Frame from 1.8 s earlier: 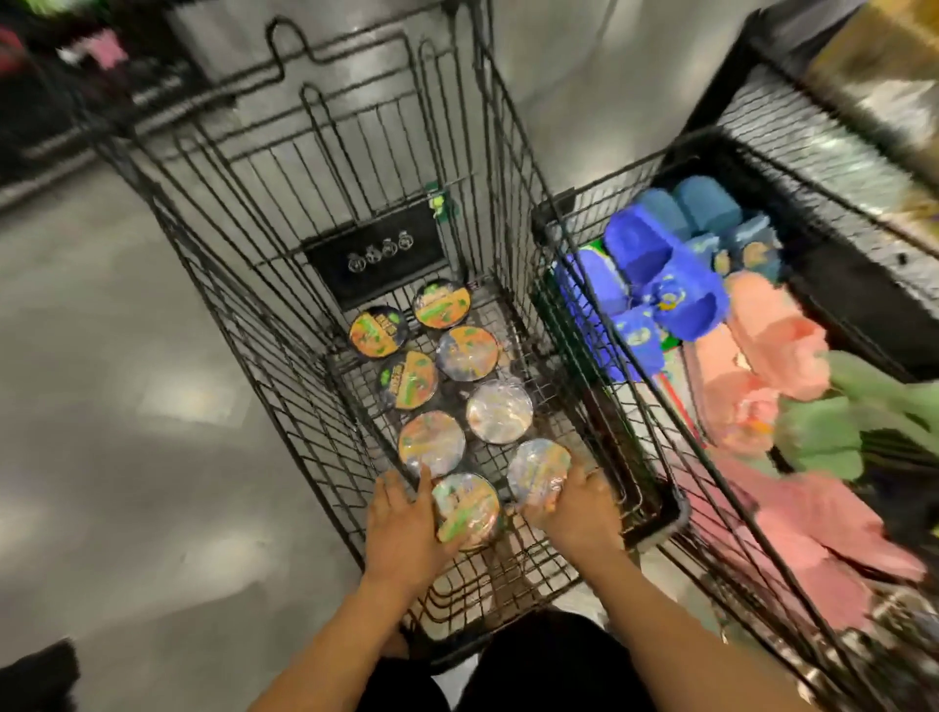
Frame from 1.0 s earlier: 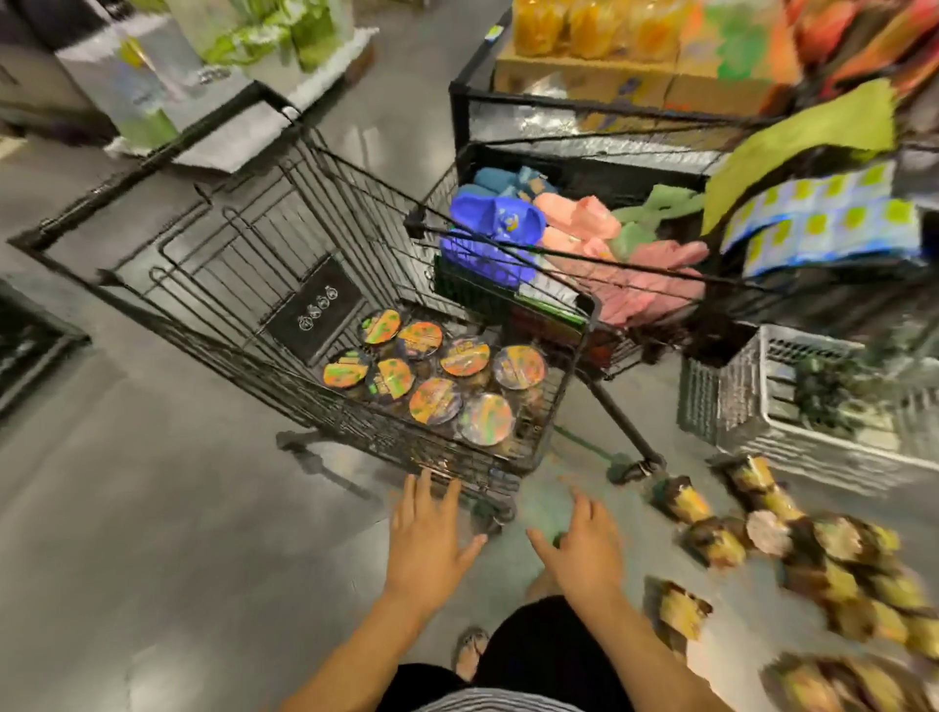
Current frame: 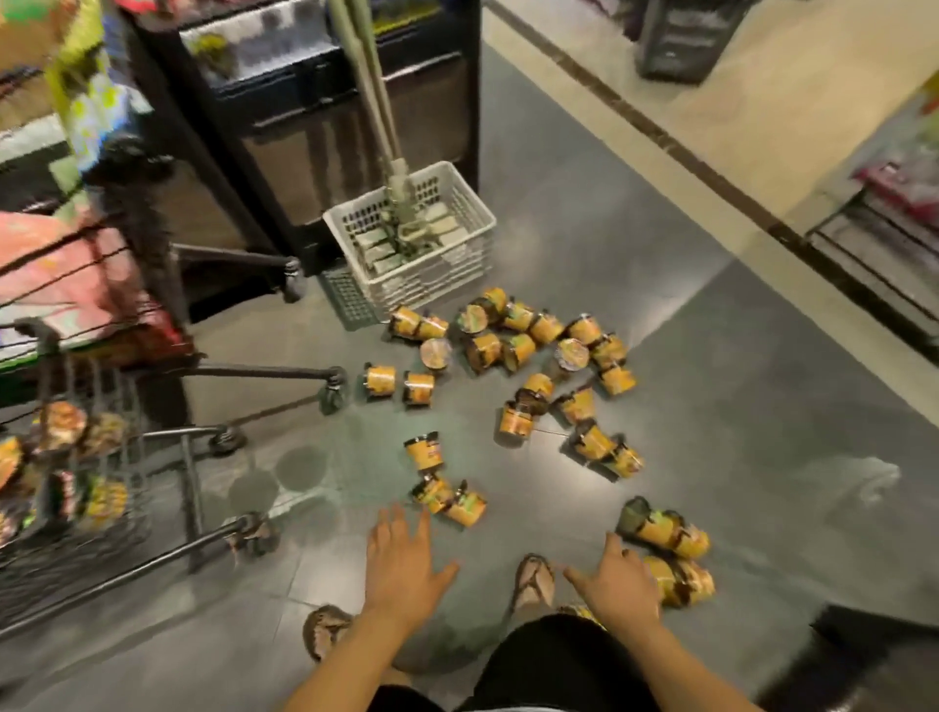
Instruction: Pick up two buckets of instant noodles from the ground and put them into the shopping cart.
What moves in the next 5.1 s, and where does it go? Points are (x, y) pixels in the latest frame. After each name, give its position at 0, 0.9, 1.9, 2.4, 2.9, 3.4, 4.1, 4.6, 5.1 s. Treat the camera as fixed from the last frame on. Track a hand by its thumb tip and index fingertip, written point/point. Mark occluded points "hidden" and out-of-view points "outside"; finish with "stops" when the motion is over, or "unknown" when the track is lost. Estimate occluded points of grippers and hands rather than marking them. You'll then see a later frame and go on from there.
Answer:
yellow instant noodle cup with green label: (516, 351) (516, 351) (516, 351) (534, 349) (542, 347) (531, 347) (525, 345) (541, 335) (539, 308)
yellow instant noodle cup with red label: (571, 355) (571, 355) (571, 355) (566, 352) (568, 354) (568, 353) (575, 352) (606, 331) (621, 296)
left hand: (460, 552)/(421, 496) (554, 410)/(512, 368) (523, 365)/(494, 342) (536, 363)/(520, 332) (542, 341)/(537, 326) (539, 361)/(536, 340) (542, 354)/(521, 331) (566, 346)/(534, 319) (585, 315)/(522, 287)
right hand: (561, 556)/(608, 536) (641, 430)/(681, 428) (555, 365)/(582, 336) (555, 364)/(582, 336) (556, 365)/(583, 336) (558, 365)/(584, 335) (560, 364)/(594, 336) (591, 342)/(626, 315) (606, 315)/(642, 271)

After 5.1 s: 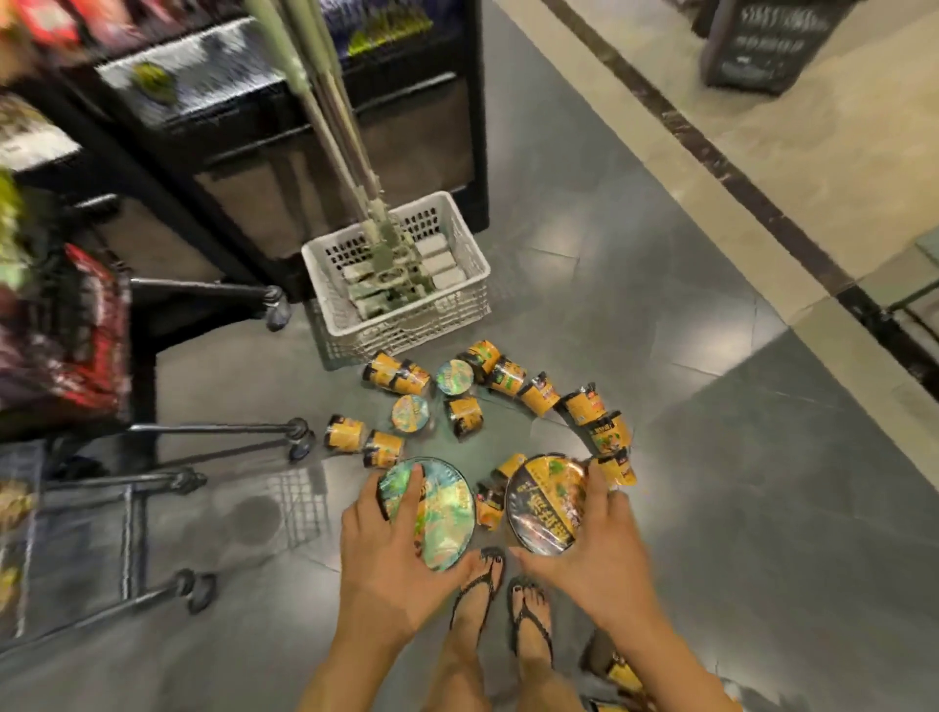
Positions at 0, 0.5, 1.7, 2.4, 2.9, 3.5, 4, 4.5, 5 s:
yellow instant noodle cup with green label: (428, 512) outside outside outside outside outside stops
yellow instant noodle cup with red label: (549, 505) (427, 606) outside outside outside outside stops
left hand: (477, 550)/(415, 470) outside outside outside outside outside outside outside outside
right hand: (509, 550)/(593, 459) (393, 707)/(453, 519) outside outside outside outside outside outside outside

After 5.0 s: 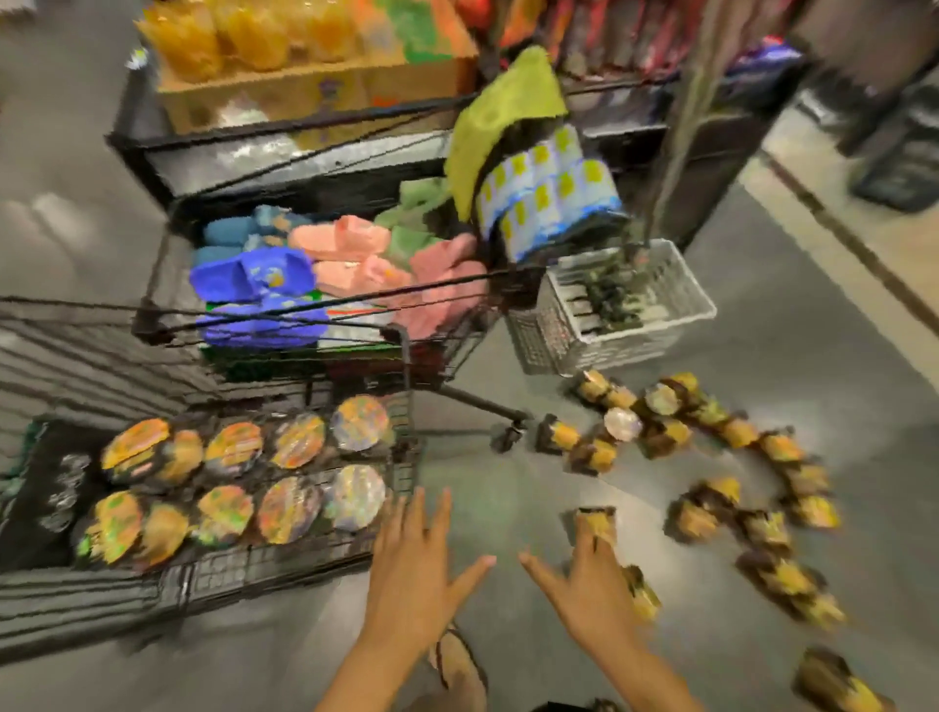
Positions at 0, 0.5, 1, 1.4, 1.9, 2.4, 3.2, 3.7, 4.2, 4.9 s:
left hand: (494, 562)/(445, 480) outside/(781, 629) outside outside outside outside outside outside outside outside
right hand: (515, 544)/(578, 507) outside outside outside outside outside outside outside outside outside

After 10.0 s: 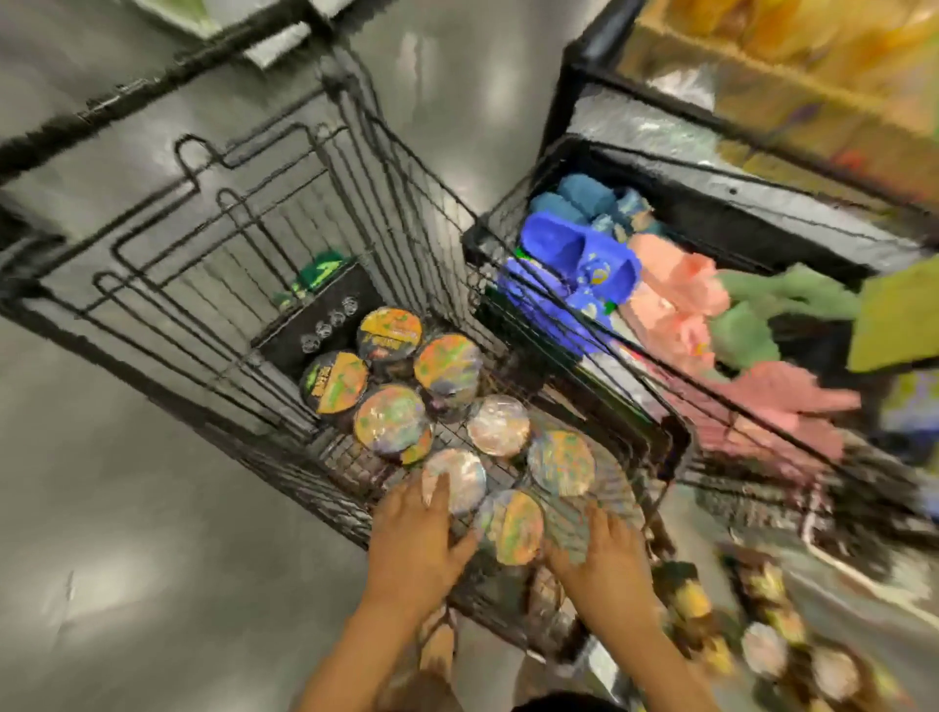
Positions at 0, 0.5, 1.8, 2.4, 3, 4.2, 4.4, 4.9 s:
left hand: (482, 522)/(443, 466) outside/(661, 652) outside outside outside outside outside outside
right hand: (541, 541)/(589, 503) outside outside outside outside outside outside outside

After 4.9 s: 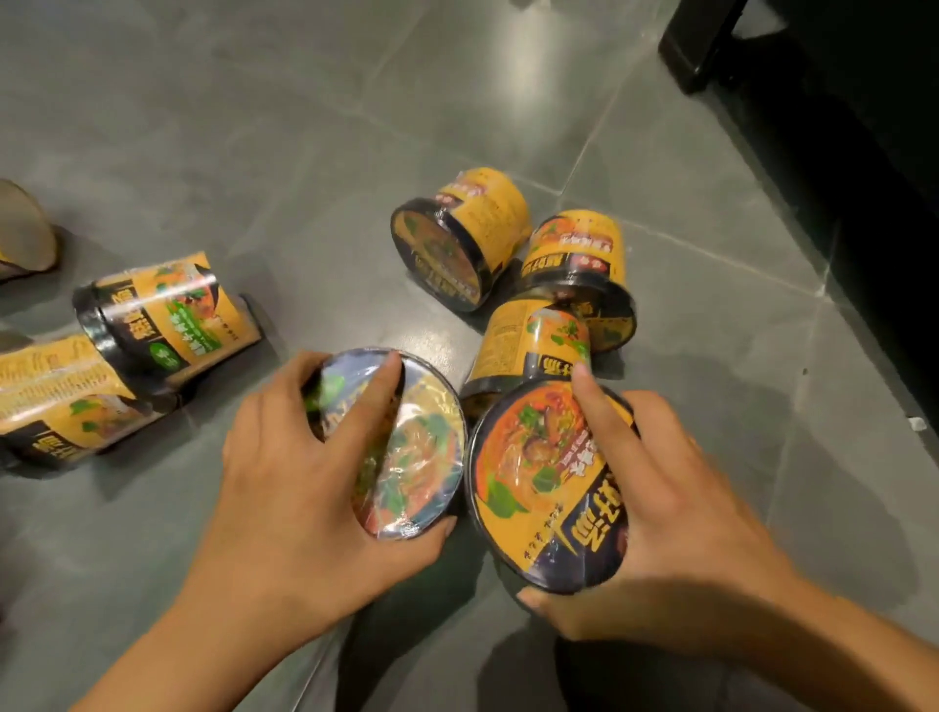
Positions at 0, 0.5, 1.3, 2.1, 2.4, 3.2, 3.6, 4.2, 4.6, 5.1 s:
yellow instant noodle cup with green label: (387, 442) (305, 675) hidden hidden hidden hidden hidden hidden hidden hidden
yellow instant noodle cup with red label: (555, 483) outside hidden hidden hidden hidden hidden hidden hidden hidden
left hand: (444, 514)/(383, 369) outside/(304, 557) unknown
right hand: (517, 626)/(578, 347) outside/(589, 510) unknown

